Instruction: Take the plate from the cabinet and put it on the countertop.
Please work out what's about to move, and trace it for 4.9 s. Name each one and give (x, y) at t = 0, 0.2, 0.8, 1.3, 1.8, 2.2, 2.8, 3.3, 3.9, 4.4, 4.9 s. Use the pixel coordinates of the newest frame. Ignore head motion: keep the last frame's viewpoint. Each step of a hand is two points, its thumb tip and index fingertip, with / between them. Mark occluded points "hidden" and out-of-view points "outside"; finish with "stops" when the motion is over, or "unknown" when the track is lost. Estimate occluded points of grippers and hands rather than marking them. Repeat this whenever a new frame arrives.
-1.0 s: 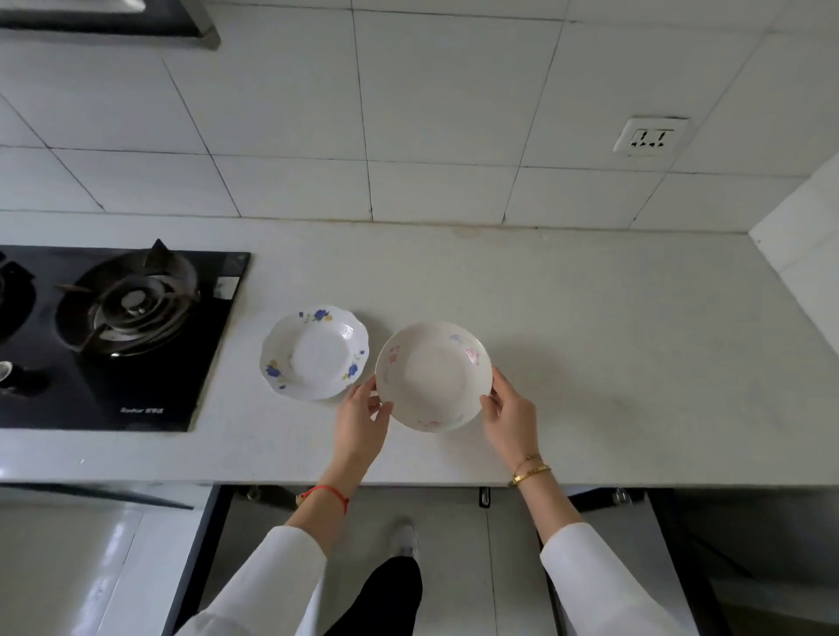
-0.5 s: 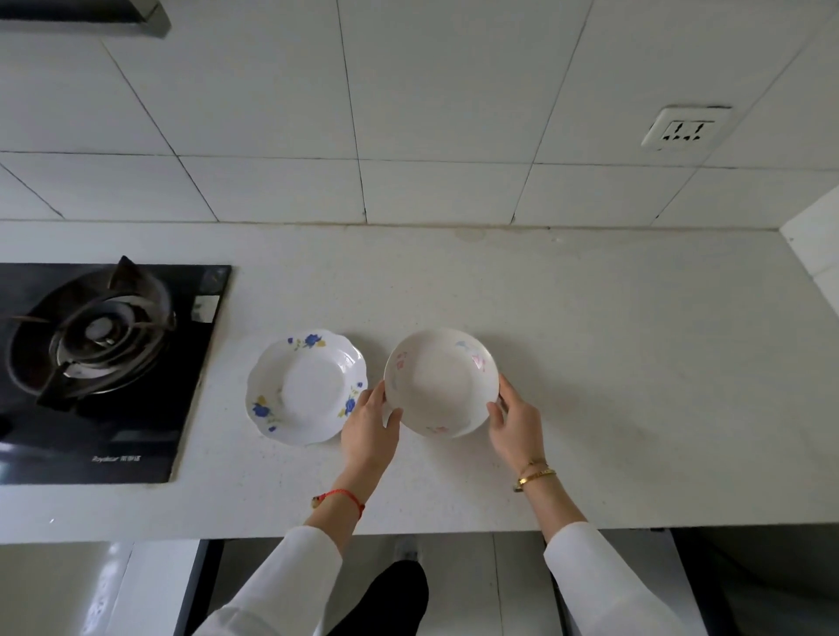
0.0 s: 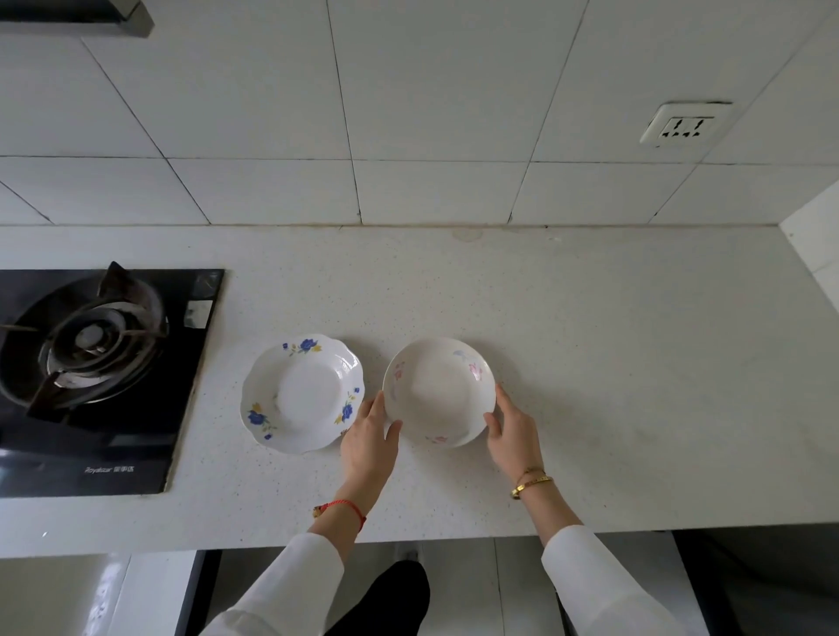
white scalloped plate with red and orange pattern: hidden hidden hidden hidden (508, 470) (508, 470) (508, 470) (508, 470) (508, 470) (499, 455) (498, 452)
left hand: (398, 418)/(384, 389) (399, 417)/(379, 386) (392, 417)/(380, 377) (414, 513)/(407, 465) outside outside outside/(488, 608) (463, 520)/(458, 499) (459, 483)/(453, 462) (466, 458)/(457, 443) (470, 455)/(461, 440)
right hand: (488, 415)/(497, 381) (487, 414)/(498, 381) (504, 413)/(523, 376) (575, 512)/(594, 463) outside outside (603, 632)/(607, 591) (543, 514)/(550, 494) (536, 478)/(544, 459) (531, 455)/(538, 439) (527, 454)/(529, 440)

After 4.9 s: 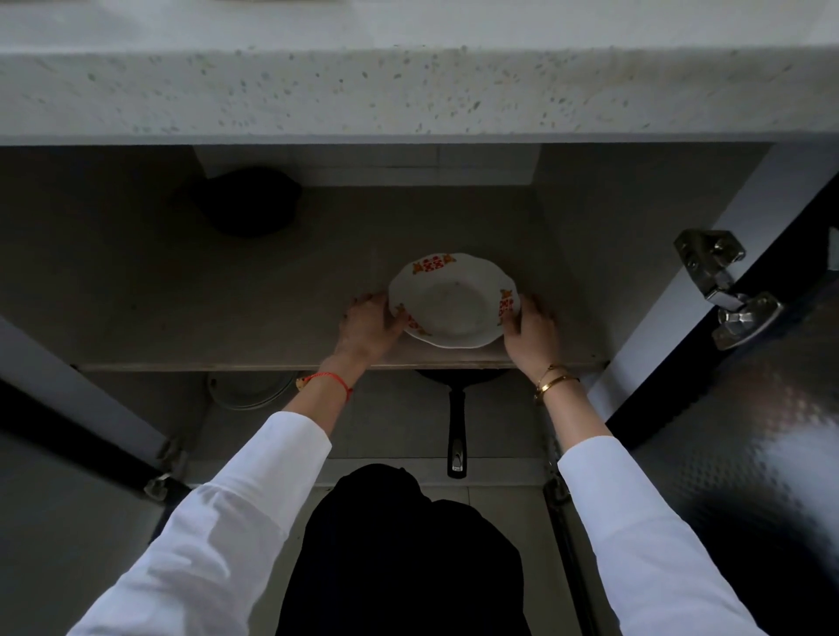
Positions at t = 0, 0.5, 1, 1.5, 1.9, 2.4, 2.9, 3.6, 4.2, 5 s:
white scalloped plate with red and orange pattern: (454, 300) (450, 313) (440, 352) (430, 370) (418, 376) (397, 343) (354, 336) hidden hidden outside
left hand: (405, 314)/(396, 303) (394, 330)/(393, 312) (376, 372)/(371, 335) (361, 394)/(344, 349) (352, 401)/(335, 356) (318, 395)/(294, 342) (141, 494)/(132, 362) unknown
right hand: (507, 312)/(511, 299) (506, 332)/(509, 312) (503, 373)/(511, 339) (501, 389)/(514, 348) (485, 401)/(499, 362) (486, 390)/(503, 340) (577, 469)/(601, 352) unknown

